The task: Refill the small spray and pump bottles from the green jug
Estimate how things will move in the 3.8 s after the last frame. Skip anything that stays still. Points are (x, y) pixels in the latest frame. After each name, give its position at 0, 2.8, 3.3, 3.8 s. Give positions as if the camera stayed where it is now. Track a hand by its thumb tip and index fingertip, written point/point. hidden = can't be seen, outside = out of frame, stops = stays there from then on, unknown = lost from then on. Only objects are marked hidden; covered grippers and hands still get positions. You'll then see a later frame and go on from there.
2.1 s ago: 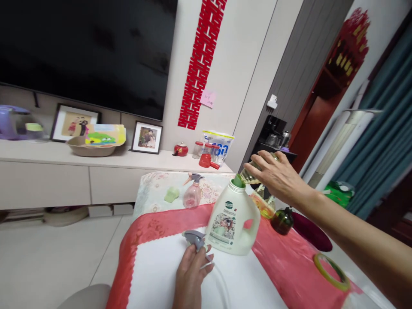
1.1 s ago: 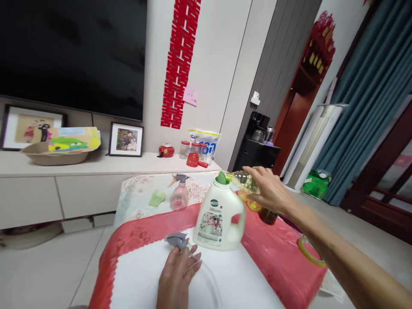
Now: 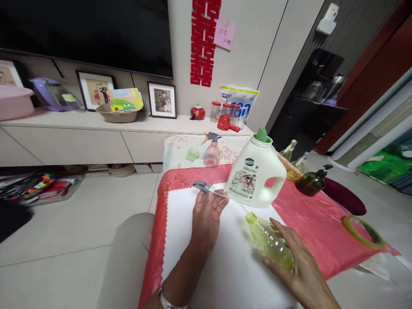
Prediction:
ribbed yellow spray bottle: (270, 242) hidden (236, 227) (234, 240)
gray trigger spray head with tube: (203, 186) hidden (213, 188) (216, 192)

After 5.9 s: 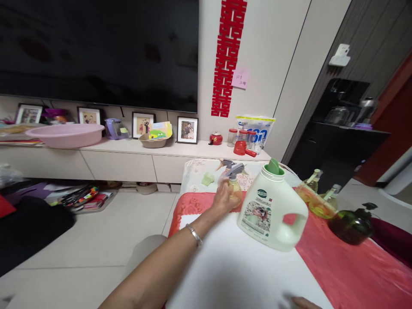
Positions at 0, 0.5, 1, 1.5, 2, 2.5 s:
ribbed yellow spray bottle: (233, 191) (234, 194) (235, 196) (233, 196) (238, 180) (237, 181)
gray trigger spray head with tube: (234, 172) (240, 174) (246, 175) (243, 179) (245, 167) (245, 169)

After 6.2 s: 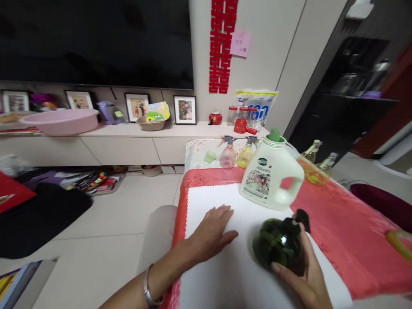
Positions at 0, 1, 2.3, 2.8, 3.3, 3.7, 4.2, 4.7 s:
dark green round bottle: (278, 245) hidden (264, 227) (295, 222) (319, 218) (326, 151) (312, 137) (307, 131)
black pump head with white tube: (299, 221) (277, 223) (269, 208) (257, 194) (228, 182) (237, 191) stops
left hand: (236, 235)/(236, 211) (294, 257)/(295, 233) (290, 242)/(274, 210) (267, 201)/(264, 190) (227, 180)/(228, 178) (236, 189)/(239, 188) stops

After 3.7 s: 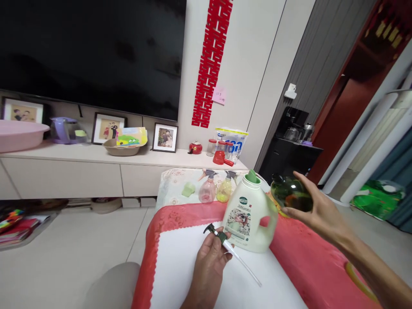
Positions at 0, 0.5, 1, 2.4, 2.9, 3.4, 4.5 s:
dark green round bottle: (291, 194) (279, 181) (275, 176) (270, 161) (270, 168) (290, 239) (248, 270)
black pump head with white tube: (220, 237) (219, 237) (219, 238) (218, 238) (217, 237) (206, 231) (221, 239)
left hand: (220, 235)/(221, 232) (219, 235)/(220, 234) (219, 236)/(220, 234) (218, 236)/(219, 235) (217, 236)/(218, 235) (209, 229)/(208, 229) (225, 242)/(226, 234)
right hand: (283, 203)/(294, 173) (276, 190)/(276, 161) (275, 185)/(268, 159) (270, 164)/(255, 162) (277, 174)/(257, 162) (286, 256)/(282, 213) (246, 285)/(252, 244)

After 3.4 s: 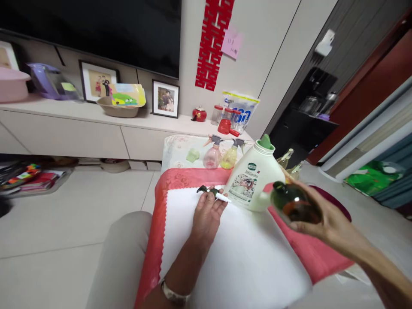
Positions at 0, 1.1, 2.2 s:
dark green round bottle: (295, 204) (250, 225) (240, 224)
black pump head with white tube: (210, 192) (226, 199) (216, 195)
left hand: (214, 190)/(213, 191) (231, 202)/(231, 196) (224, 197)/(226, 194)
right hand: (288, 217)/(291, 181) (246, 236)/(255, 206) (253, 231)/(252, 214)

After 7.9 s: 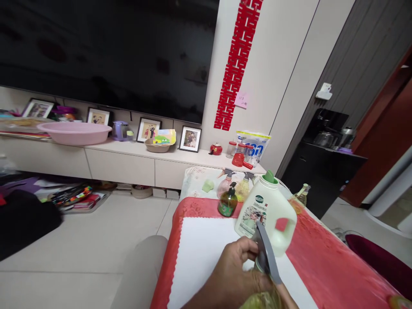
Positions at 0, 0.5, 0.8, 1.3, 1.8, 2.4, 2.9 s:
round yellow spray bottle: hidden hidden hidden (309, 199) (293, 179) (286, 169) (285, 162)
gray spray head with pale green trigger: (265, 251) (261, 243) (210, 201) (225, 225) stops
left hand: (286, 289)/(271, 259) (274, 267)/(266, 245) (221, 206)/(216, 198) (232, 232)/(229, 229) stops

